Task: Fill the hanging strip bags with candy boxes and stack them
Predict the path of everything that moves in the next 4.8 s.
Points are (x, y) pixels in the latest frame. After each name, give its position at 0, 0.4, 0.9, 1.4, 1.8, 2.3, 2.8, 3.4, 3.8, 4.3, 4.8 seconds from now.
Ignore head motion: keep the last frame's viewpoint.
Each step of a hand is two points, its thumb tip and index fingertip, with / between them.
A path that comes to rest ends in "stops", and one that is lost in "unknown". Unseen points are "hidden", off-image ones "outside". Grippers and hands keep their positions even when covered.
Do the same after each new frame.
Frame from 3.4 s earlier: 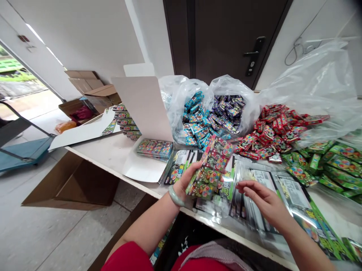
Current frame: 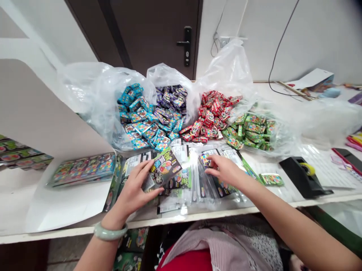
clear strip bag with black-green card: (162, 169) (171, 175) (184, 178) (142, 172) (143, 178) (141, 178) (164, 148) (174, 127) (173, 134) (167, 145) (180, 147)
red candy packet: hidden hidden hidden (142, 161) (148, 162) (150, 160) hidden hidden hidden (195, 162) (195, 162)
purple candy packet: (207, 161) (207, 166) (213, 174) (215, 164) (201, 171) (198, 174) (205, 167) stops
green candy packet: hidden hidden hidden (143, 181) (138, 188) (134, 188) hidden hidden hidden hidden hidden
left hand: (159, 186)/(153, 161) (166, 191)/(165, 164) (178, 195)/(180, 166) (133, 174)/(157, 160) (120, 175)/(155, 162) (119, 174)/(156, 163) (159, 161)/(175, 139) (165, 144)/(184, 127) (163, 143)/(178, 126) (158, 151)/(171, 132) (168, 159)/(181, 134)
right hand: (211, 164)/(209, 158) (214, 176)/(202, 157) (216, 184)/(199, 163) (218, 176)/(211, 152) (203, 181)/(196, 164) (199, 184)/(193, 166) (202, 173)/(200, 158) (202, 177)/(198, 159) (203, 178)/(199, 159) (204, 179)/(200, 158) (196, 148)/(195, 147)

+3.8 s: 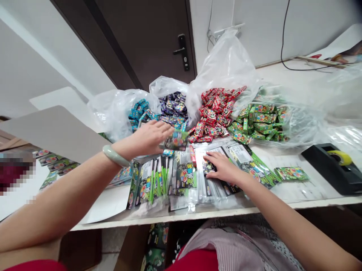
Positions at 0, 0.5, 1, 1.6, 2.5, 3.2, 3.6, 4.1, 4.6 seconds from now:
clear strip bag with black-green card: (171, 139) (168, 149) (177, 150) (178, 148) (145, 169) (148, 169) (165, 173) (159, 170) (144, 168)
purple candy packet: (209, 166) (210, 166) (211, 167) (211, 167) (211, 167) (210, 165) (217, 159) (217, 160) (215, 167)
green candy packet: hidden hidden hidden (196, 147) (221, 144) (238, 143) stops
left hand: (164, 148)/(174, 131) (161, 155)/(170, 137) (167, 162)/(175, 138) (168, 160)/(176, 137) (128, 171)/(156, 156) (140, 176)/(151, 161) (165, 186)/(162, 162) (157, 180)/(162, 160) (127, 169)/(155, 158)
right hand: (208, 176)/(203, 158) (208, 177)/(203, 158) (193, 149)/(193, 148) (189, 150)/(192, 150) unknown

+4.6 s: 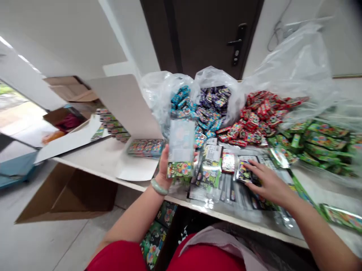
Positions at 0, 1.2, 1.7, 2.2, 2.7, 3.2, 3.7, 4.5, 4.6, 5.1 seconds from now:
clear strip bag with black-green card: (182, 148) (208, 165) (207, 166) (212, 158) (217, 167) (221, 162) (215, 163) (218, 170) (215, 168) (177, 153)
red candy packet: (228, 162) (229, 159) (229, 166) (259, 163) (248, 169) hidden hidden hidden hidden hidden
purple candy packet: (245, 172) (243, 168) hidden hidden hidden hidden (258, 166) (247, 174) hidden hidden
left hand: (169, 144)/(191, 142) (197, 158)/(217, 158) (193, 160)/(213, 157) (203, 174)/(206, 148) (207, 183)/(217, 156) (211, 176)/(218, 152) (205, 176)/(212, 154) (208, 186)/(215, 160) (208, 186)/(213, 159) (177, 168)/(171, 150)
right hand: (248, 181)/(244, 166) (228, 172)/(233, 145) (233, 176)/(228, 157) (261, 183)/(263, 160) (256, 184)/(248, 167) (250, 166)/(243, 151) (253, 179)/(253, 158) (240, 188)/(236, 157) (236, 182)/(231, 160) (199, 142)/(204, 135)

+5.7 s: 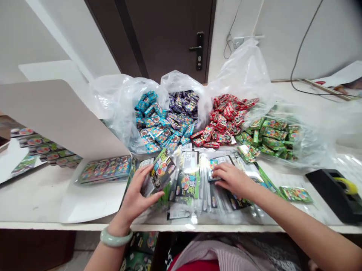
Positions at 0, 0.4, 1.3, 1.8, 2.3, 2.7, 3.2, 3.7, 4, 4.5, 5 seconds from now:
clear strip bag with black-green card: (160, 172) (189, 178) (214, 187) (226, 233) (218, 247) (216, 254) (207, 256) (232, 244) (231, 230) (226, 221) (240, 233)
blue candy packet: (214, 172) (219, 170) (225, 180) hidden hidden hidden hidden hidden hidden hidden hidden
left hand: (160, 189)/(153, 166) (178, 195)/(180, 169) (195, 200)/(199, 173) (207, 204)/(194, 178) (199, 197)/(197, 195) (206, 206)/(201, 205) (196, 212)/(198, 217) (202, 205)/(206, 207) (200, 196)/(201, 196) (199, 193)/(198, 190) (211, 198)/(209, 196)
right hand: (217, 179)/(212, 174) (221, 180)/(216, 160) (227, 198)/(223, 167) (229, 191)/(231, 175) (225, 199)/(224, 197) (220, 207)/(222, 207) (221, 218)/(217, 217) (226, 208)/(220, 207) (265, 179)/(257, 174) (288, 174)/(286, 172) (287, 174)/(286, 177)

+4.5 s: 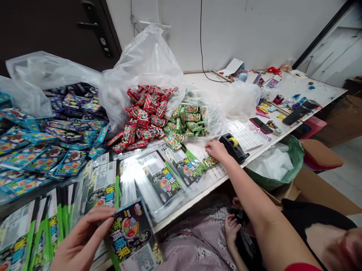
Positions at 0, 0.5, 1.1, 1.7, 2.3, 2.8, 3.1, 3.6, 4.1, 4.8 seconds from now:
clear strip bag with black-green card: (133, 240) (128, 255) outside outside hidden outside outside stops
clear strip bag with black-green card: (160, 177) (160, 177) (160, 177) (160, 177) (160, 177) (160, 177) (160, 177) (163, 172) (142, 185) (108, 189)
left hand: (110, 220)/(110, 217) (117, 222)/(115, 221) (108, 235)/(111, 235) (117, 232)/(109, 232) unknown
right hand: (206, 150)/(206, 149) (190, 155)/(192, 158) (116, 224)/(120, 227) (121, 219)/(125, 218) (140, 189)/(141, 183) (158, 186)/(159, 186) (158, 179)/(164, 159) (163, 160)/(166, 159) (154, 166)/(156, 161) (126, 190)/(121, 191)

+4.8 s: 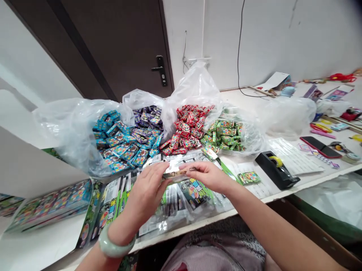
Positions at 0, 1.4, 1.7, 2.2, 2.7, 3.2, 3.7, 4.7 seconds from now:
clear strip bag with black-green card: (174, 173) (177, 206) (183, 225) (184, 241) (184, 246) (182, 249) (183, 234) (190, 236)
left hand: (169, 181)/(173, 169) (164, 186)/(160, 173) (172, 207)/(168, 187) (168, 201)/(168, 195) (173, 200)/(171, 200) (170, 209)/(171, 210) (167, 201)/(171, 202) (179, 199)/(179, 199)
right hand: (184, 177)/(180, 178) (186, 200)/(187, 181) (188, 194)/(188, 181) (191, 193)/(191, 187) (187, 195)/(188, 196) (189, 208)/(187, 209) (208, 178)/(205, 176) (200, 180)/(205, 184)

